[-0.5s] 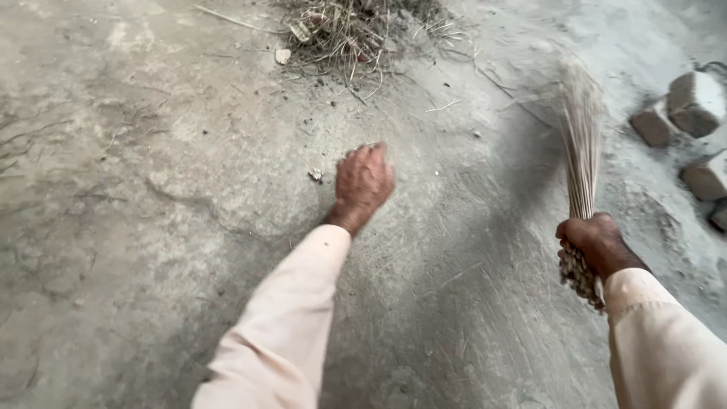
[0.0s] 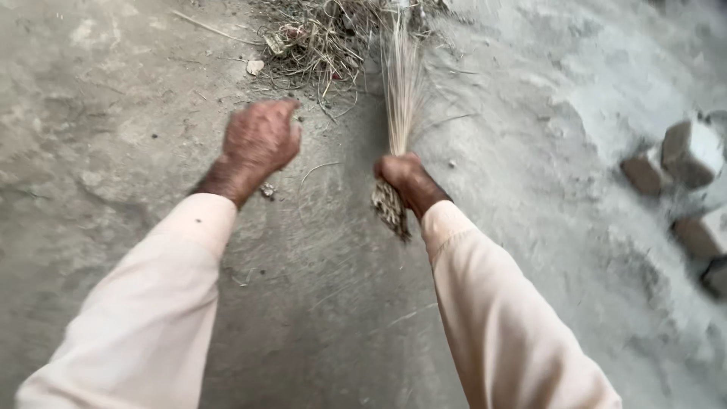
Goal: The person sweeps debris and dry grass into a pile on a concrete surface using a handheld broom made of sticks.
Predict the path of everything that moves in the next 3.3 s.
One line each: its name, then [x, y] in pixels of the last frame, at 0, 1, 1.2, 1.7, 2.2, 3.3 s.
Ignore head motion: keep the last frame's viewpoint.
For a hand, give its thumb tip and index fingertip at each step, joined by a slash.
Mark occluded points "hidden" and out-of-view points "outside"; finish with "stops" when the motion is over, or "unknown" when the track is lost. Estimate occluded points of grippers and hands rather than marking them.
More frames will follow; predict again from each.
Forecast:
handheld stick broom: [399, 119] [440, 206] [427, 213] [462, 124] [445, 147] [472, 138]
pile of dry grass and debris: [329, 40] [447, 66] [447, 66] [438, 66] [368, 88] [368, 88]
left hand: [295, 126]/[294, 112] [361, 133]/[325, 81] [335, 133]/[287, 81] [306, 162]/[250, 102] [284, 200]/[229, 164] [284, 214]/[236, 180]
right hand: [384, 170]/[388, 179] [458, 288]/[467, 254] [465, 275]/[461, 258] [465, 173]/[461, 176] [451, 209]/[447, 201] [474, 200]/[475, 190]

